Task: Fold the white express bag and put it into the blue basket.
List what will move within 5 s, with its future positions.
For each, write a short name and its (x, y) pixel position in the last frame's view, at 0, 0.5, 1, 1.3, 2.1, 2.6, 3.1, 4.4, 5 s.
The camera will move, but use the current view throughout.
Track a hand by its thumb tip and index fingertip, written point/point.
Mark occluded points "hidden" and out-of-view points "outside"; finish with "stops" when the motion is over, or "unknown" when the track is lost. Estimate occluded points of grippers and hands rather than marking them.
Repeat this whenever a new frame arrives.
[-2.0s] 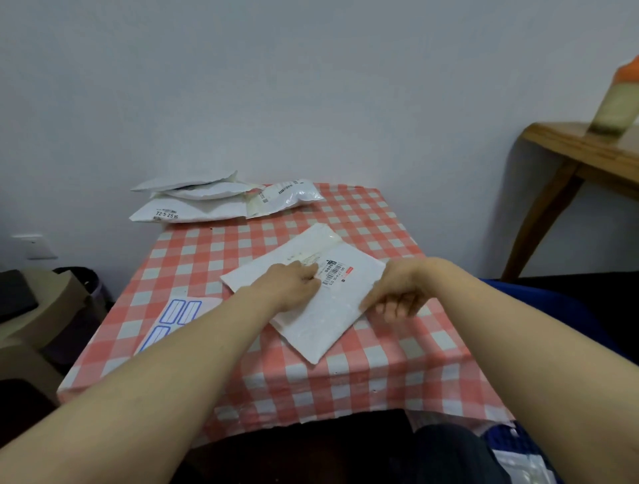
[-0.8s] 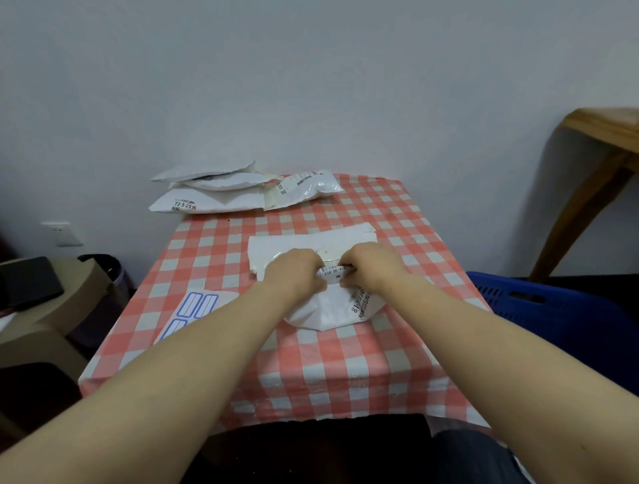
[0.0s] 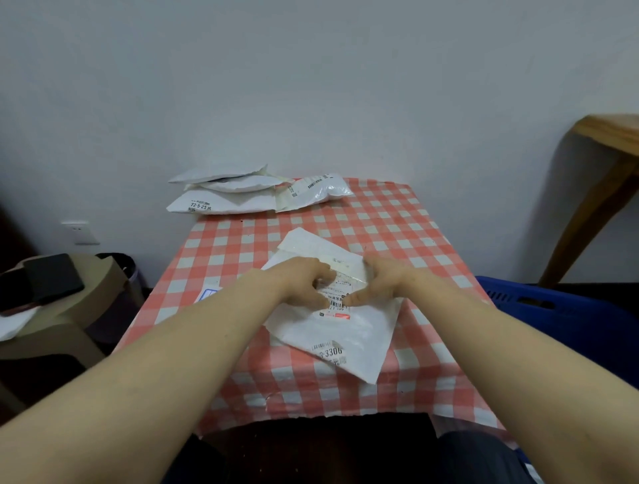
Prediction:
large white express bag: (332, 301) (330, 291) (329, 272) (342, 284) (327, 297) (335, 282) (333, 305) (331, 309) (330, 296)
left hand: (326, 304)/(327, 291) (333, 298)/(332, 283) (321, 283)/(328, 267) (327, 302)/(346, 263) (310, 315)/(320, 274) (326, 284)/(322, 263) (331, 298)/(317, 277) (328, 317)/(324, 289) (318, 278)/(327, 239)
right hand: (351, 302)/(353, 274) (346, 306)/(357, 288) (382, 261)/(391, 258) (389, 259)/(395, 256) (363, 321)/(365, 297) (376, 272)/(364, 269) (356, 297)/(356, 263) (352, 318)/(353, 283) (353, 280)/(344, 240)

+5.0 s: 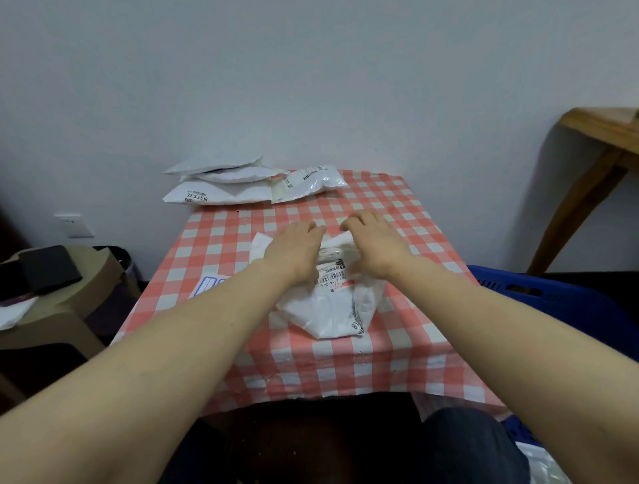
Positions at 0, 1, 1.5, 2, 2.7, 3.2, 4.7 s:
large white express bag: (326, 281) (326, 278) (326, 290) (330, 268) (331, 302) (331, 297) (319, 284)
left hand: (314, 265)/(323, 227) (327, 290)/(320, 277) (325, 308)/(317, 258) (318, 259)/(314, 249) (330, 292)/(317, 257) (323, 272)/(313, 266) (301, 310)/(293, 259)
right hand: (348, 266)/(340, 228) (342, 287)/(346, 266) (352, 304)/(349, 266) (349, 250)/(351, 249) (341, 285)/(336, 244) (338, 271)/(339, 267) (327, 305)/(319, 253)

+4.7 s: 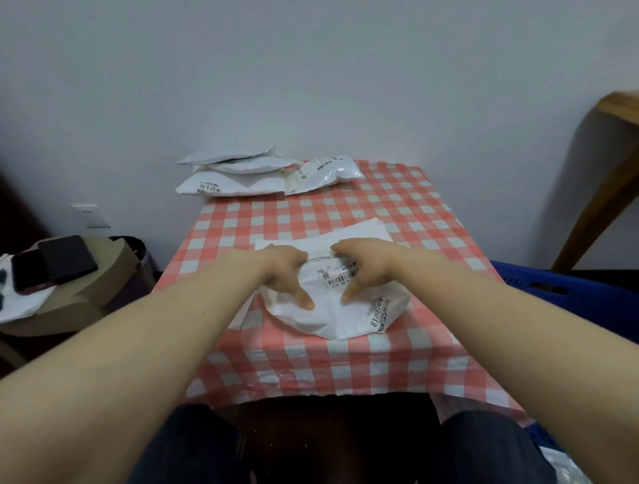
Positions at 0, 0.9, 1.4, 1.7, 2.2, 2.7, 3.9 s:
large white express bag: (332, 279) (335, 283) (338, 286) (337, 266) (342, 284) (344, 273) (330, 272)
left hand: (315, 306)/(306, 252) (348, 276)/(334, 255) (346, 279)/(338, 260) (339, 245)/(343, 231) (350, 298)/(340, 265) (332, 279)/(330, 232) (309, 279)/(319, 246)
right hand: (342, 301)/(333, 247) (371, 271)/(366, 236) (366, 275)/(359, 255) (373, 240)/(360, 228) (389, 313)/(364, 263) (363, 268)/(350, 236) (350, 300)/(338, 237)

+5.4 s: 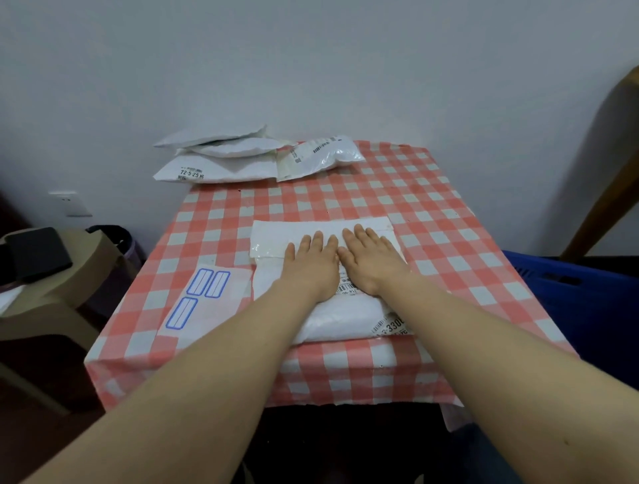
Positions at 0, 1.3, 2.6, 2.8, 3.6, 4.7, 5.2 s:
large white express bag: (332, 279) (335, 282) (330, 278) (330, 278) (336, 284) outside outside
left hand: (332, 254)/(330, 232) (335, 259)/(324, 239) (332, 259)/(319, 234) (331, 261)/(318, 234) (337, 285)/(320, 251) outside (622, 379)/(597, 368)
right hand: (342, 248)/(347, 227) (347, 247)/(344, 231) (336, 251)/(338, 230) (336, 253)/(338, 231) (361, 267)/(373, 237) unknown

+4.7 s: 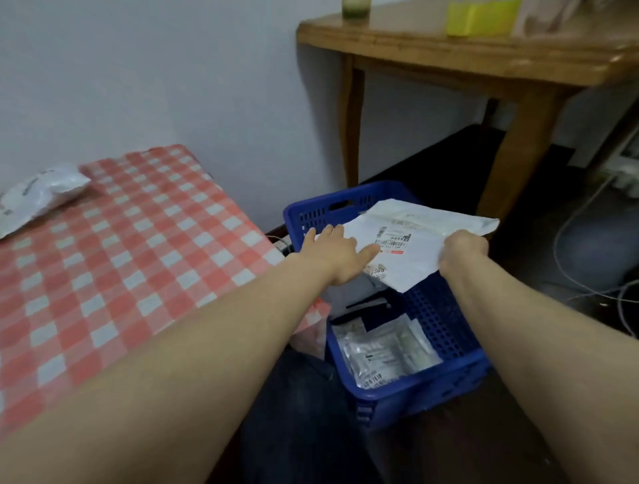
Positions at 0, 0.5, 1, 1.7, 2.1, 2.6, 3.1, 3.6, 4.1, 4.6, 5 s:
large white express bag: (404, 239) (386, 263) (342, 244) (304, 248) hidden hidden hidden hidden hidden hidden hidden
small glossy white express bag: (38, 196) (38, 196) (38, 196) (38, 196) (38, 196) (36, 193) (38, 224) (104, 281) (128, 287) (129, 291) (119, 301)
left hand: (375, 245)/(353, 240) (362, 260)/(354, 261) (329, 237)/(324, 241) (201, 197)/(200, 193) outside outside outside (41, 246)/(59, 231) (94, 267)/(86, 243) (99, 272)/(92, 241) (114, 275)/(99, 277)

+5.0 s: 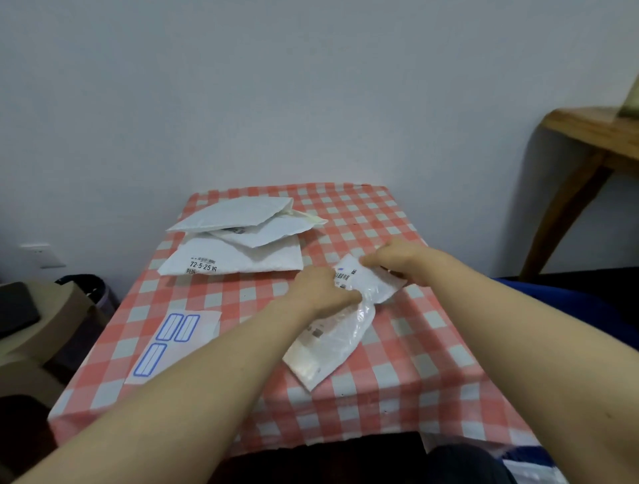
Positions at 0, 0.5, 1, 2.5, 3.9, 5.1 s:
small glossy white express bag: (341, 317) (336, 319) (337, 320) (358, 253) (338, 248) (317, 268)
left hand: (355, 298)/(340, 293) (340, 294)/(338, 288) (337, 296)/(340, 265) (329, 256)/(309, 267) (319, 269)/(306, 259) (323, 279)/(311, 265)
right hand: (358, 261)/(368, 270) (358, 284)/(353, 285) (353, 282)/(346, 282) (353, 277)/(341, 261) (353, 245)/(324, 253) (323, 280)/(315, 268)

